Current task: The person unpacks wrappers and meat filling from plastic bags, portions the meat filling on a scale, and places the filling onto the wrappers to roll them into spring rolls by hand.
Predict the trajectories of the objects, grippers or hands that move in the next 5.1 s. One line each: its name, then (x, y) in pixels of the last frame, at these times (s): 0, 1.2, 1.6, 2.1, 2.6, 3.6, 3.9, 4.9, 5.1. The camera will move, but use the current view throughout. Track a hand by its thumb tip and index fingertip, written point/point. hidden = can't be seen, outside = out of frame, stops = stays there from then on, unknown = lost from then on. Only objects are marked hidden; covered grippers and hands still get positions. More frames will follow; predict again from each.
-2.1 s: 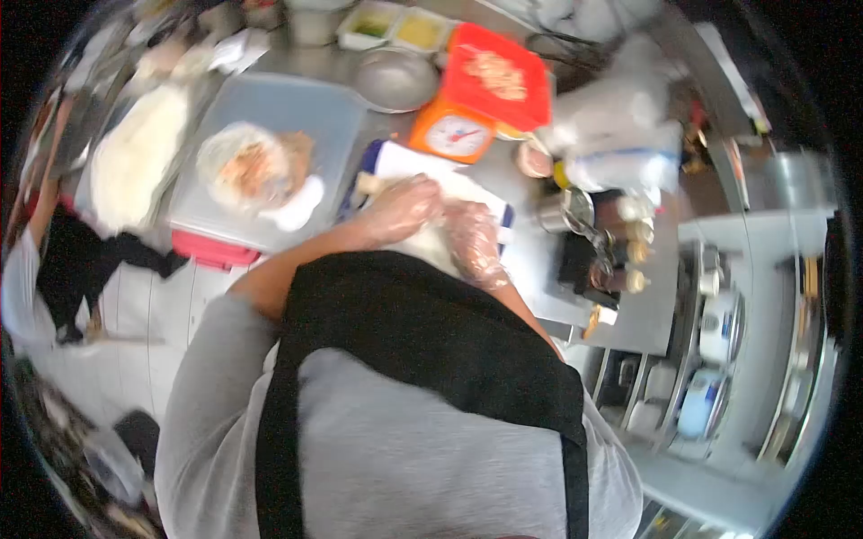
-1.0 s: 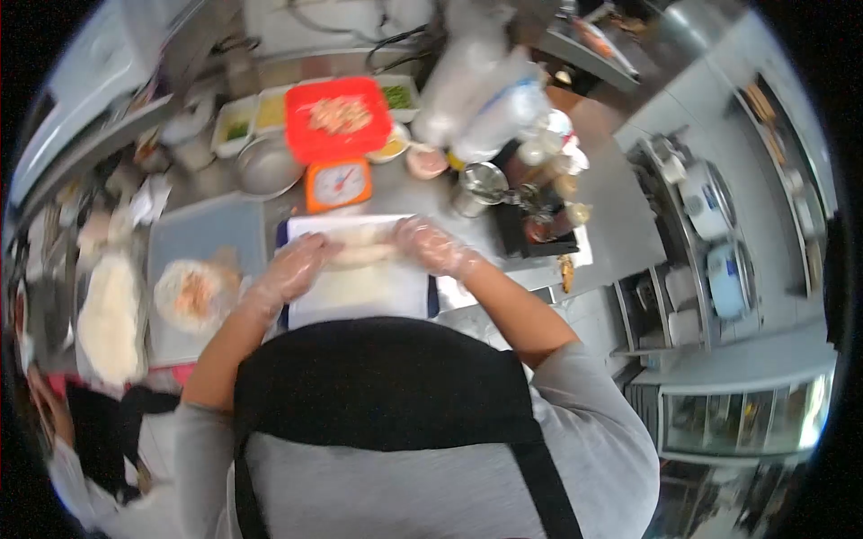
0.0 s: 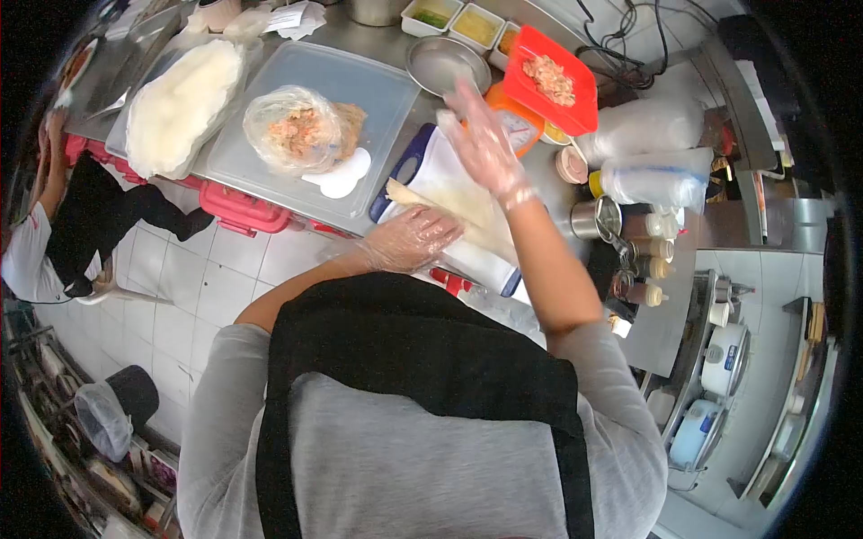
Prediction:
rolled spring roll: (448, 218) (446, 215) (446, 216) (441, 215) (444, 217) (467, 221) (470, 210) (498, 192) (488, 181)
left hand: (440, 258)/(458, 230) (439, 255)/(455, 227) (441, 256)/(456, 226) (440, 256)/(451, 231) (439, 257)/(458, 226) (440, 216)/(452, 206) (444, 207)/(454, 196) (487, 171)/(488, 152) (502, 215)/(523, 196)
right hand: (443, 120)/(462, 81) (493, 249)/(486, 209) (503, 240)/(491, 211) (474, 246)/(484, 203) (480, 248)/(504, 207) (484, 242)/(492, 230) (491, 224)/(495, 224) (525, 214)/(533, 206) (528, 215)/(538, 204)

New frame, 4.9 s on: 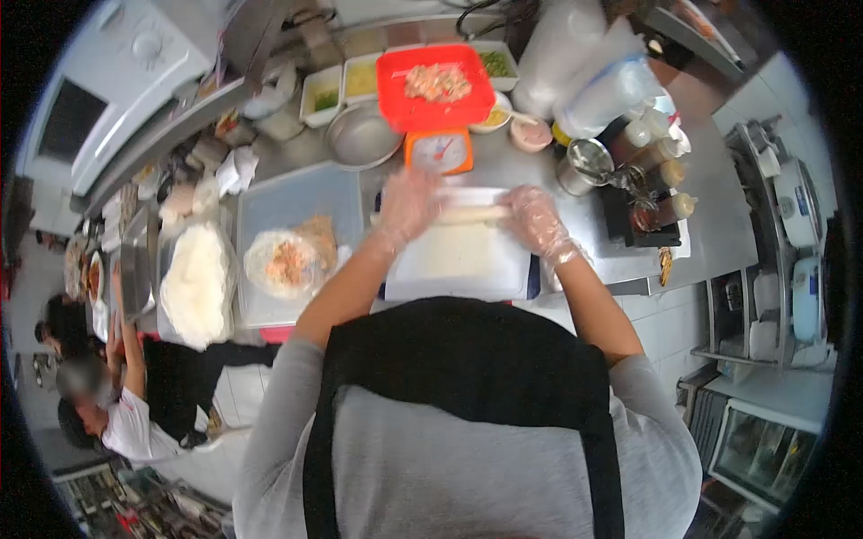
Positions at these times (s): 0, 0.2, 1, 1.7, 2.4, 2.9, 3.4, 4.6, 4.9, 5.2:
rolled spring roll: (465, 213) (438, 218) (448, 190) (448, 234) (451, 247) (455, 245) (478, 257) (449, 253) (449, 260) (452, 247)
left hand: (444, 202)/(436, 184) (475, 234)/(483, 205) (488, 175)/(473, 178) (498, 257)/(481, 201) (486, 251)/(482, 220) (504, 261)/(497, 214) (518, 283)/(513, 209) (501, 265)/(480, 250) (498, 258)/(473, 246) (503, 253)/(494, 236)
right hand: (501, 216)/(505, 203) (489, 224)/(495, 207) (463, 229)/(475, 191) (464, 266)/(448, 247) (449, 256)/(437, 242) (464, 253)/(455, 234) (485, 266)/(479, 250) (506, 309)/(471, 238) (490, 317)/(465, 252) (440, 327)/(449, 257)

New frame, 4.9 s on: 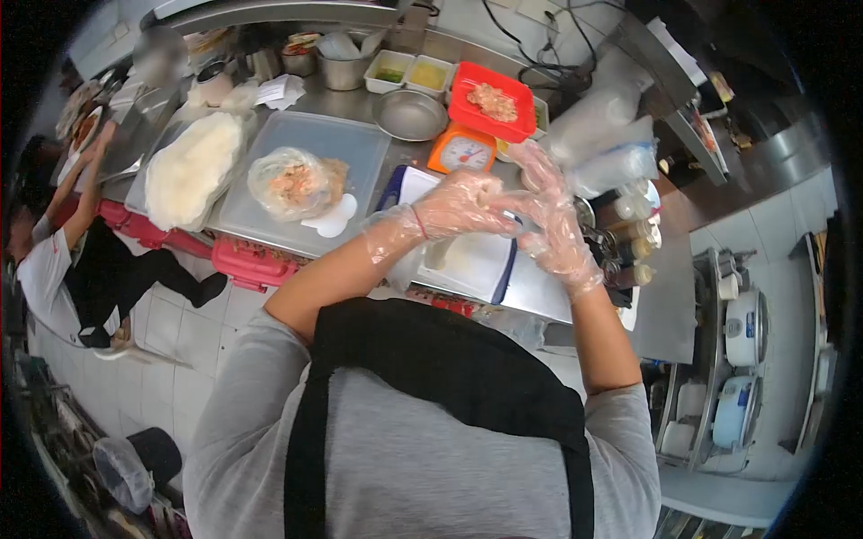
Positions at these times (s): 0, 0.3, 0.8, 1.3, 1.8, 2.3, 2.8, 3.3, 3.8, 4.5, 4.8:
rolled spring roll: (465, 220) (468, 214) (473, 205) (477, 197) (495, 212) (494, 214) (495, 209) (491, 212) (487, 215) (458, 232) (436, 230)
left hand: (508, 230)/(490, 216) (510, 231)/(506, 217) (512, 294)/(495, 267) (498, 206)/(486, 191) (525, 231)/(521, 208) (522, 230)/(518, 210) (524, 227)/(520, 209) (517, 224)/(508, 215) (424, 152)/(427, 138) (418, 241)/(413, 224) (404, 247)/(406, 210)
right hand: (514, 244)/(496, 204) (469, 242)/(484, 202) (470, 223)/(461, 232) (467, 241)/(473, 198) (513, 207)/(507, 205) (512, 210)/(506, 201) (510, 211)/(508, 196) (499, 246)/(503, 207) (623, 207)/(609, 177) (498, 243)/(495, 227) (501, 233)/(497, 216)

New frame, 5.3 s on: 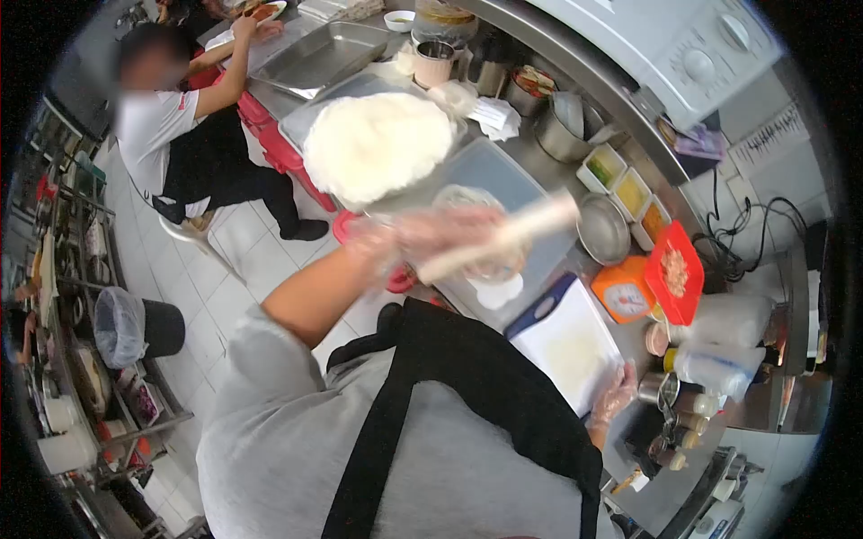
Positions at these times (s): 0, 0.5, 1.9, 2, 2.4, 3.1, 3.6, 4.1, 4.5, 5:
rolled spring roll: (499, 237) (313, 59) (344, 41) (344, 41) (344, 41) hidden hidden hidden hidden hidden
thin white spring roll wrapper: hidden hidden (384, 139) (384, 139) (375, 146) (584, 327) (585, 369) (575, 360) (581, 359) (581, 351)
left hand: (491, 234)/(505, 235) (291, 33)/(308, 42) (424, 185)/(418, 157) (432, 181)/(423, 163) (379, 102)/(377, 108) (595, 386)/(619, 377) (557, 331)/(557, 315) (550, 331)/(548, 318) (573, 306)/(587, 277) (549, 322)/(562, 297)
right hand: (622, 369)/(629, 364) (603, 365)/(609, 369) (581, 371)/(592, 371) (580, 371)/(591, 371) (583, 376)/(593, 375) (646, 371)/(610, 332) (624, 384)/(650, 363) (611, 383)/(617, 365) (600, 402)/(618, 389) (697, 323)/(704, 309)

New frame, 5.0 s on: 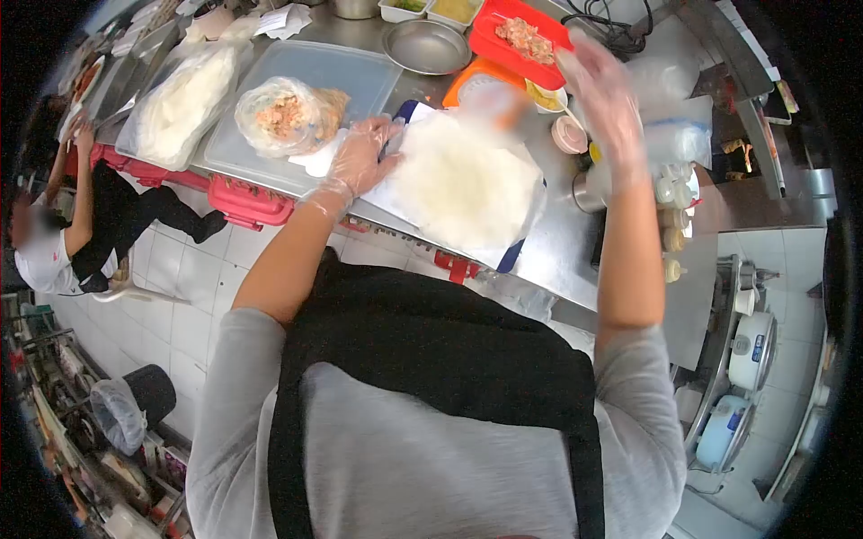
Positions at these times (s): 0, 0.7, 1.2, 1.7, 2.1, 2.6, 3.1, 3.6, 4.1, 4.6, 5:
portion of meat filling: (526, 40) outside (440, 178) (444, 178) stops
plastic bag of meat filling: (287, 116) (287, 116) (287, 116) (285, 116) (287, 121) (295, 117) (285, 106) (279, 134) (311, 126) (307, 126) (297, 123)
portion of meat filling: hidden hidden hidden hidden hidden hidden hidden hidden (260, 114) outside outside
left hand: (398, 157)/(400, 125) (397, 156)/(396, 127) (375, 156)/(384, 133) (270, 108)/(268, 96) (267, 105)/(271, 99) (289, 85)/(303, 75) (271, 70)/(284, 73) (271, 113)/(282, 94) (295, 126)/(299, 85) (285, 122)/(289, 89) (265, 129)/(259, 97)
right hand: (562, 56)/(572, 46) outside (441, 189)/(444, 164) (269, 131)/(266, 118) (290, 123)/(301, 98) (281, 115)/(297, 83) (275, 124)/(273, 105) (276, 133)/(273, 119) (295, 110)/(297, 106) outside (501, 10)/(499, 8)

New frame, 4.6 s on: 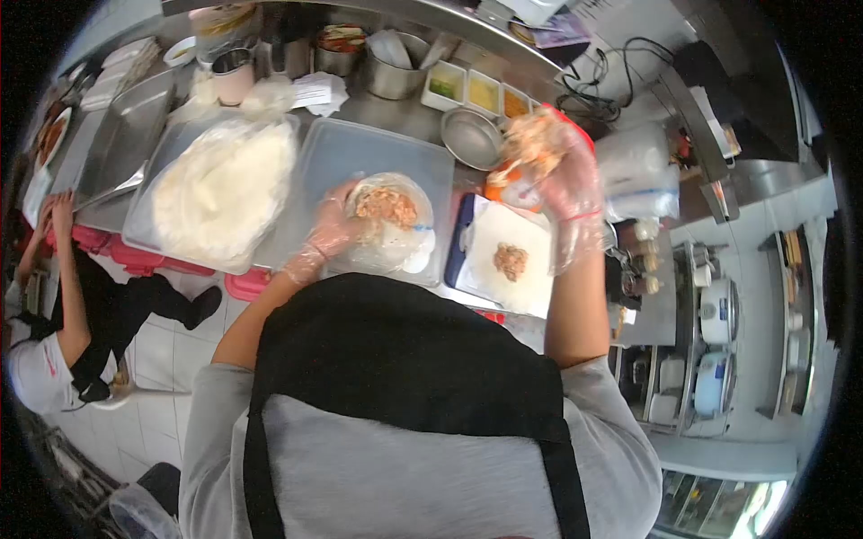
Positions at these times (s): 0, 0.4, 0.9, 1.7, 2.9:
portion of meat filling: (534, 143) (582, 161) (594, 167) (637, 218) (637, 218)
left hand: (373, 219)/(363, 181) (358, 228)/(348, 193) (373, 234)/(336, 204) unknown
right hand: (568, 127)/(543, 114) (572, 138)/(568, 134) (574, 141)/(568, 130) unknown

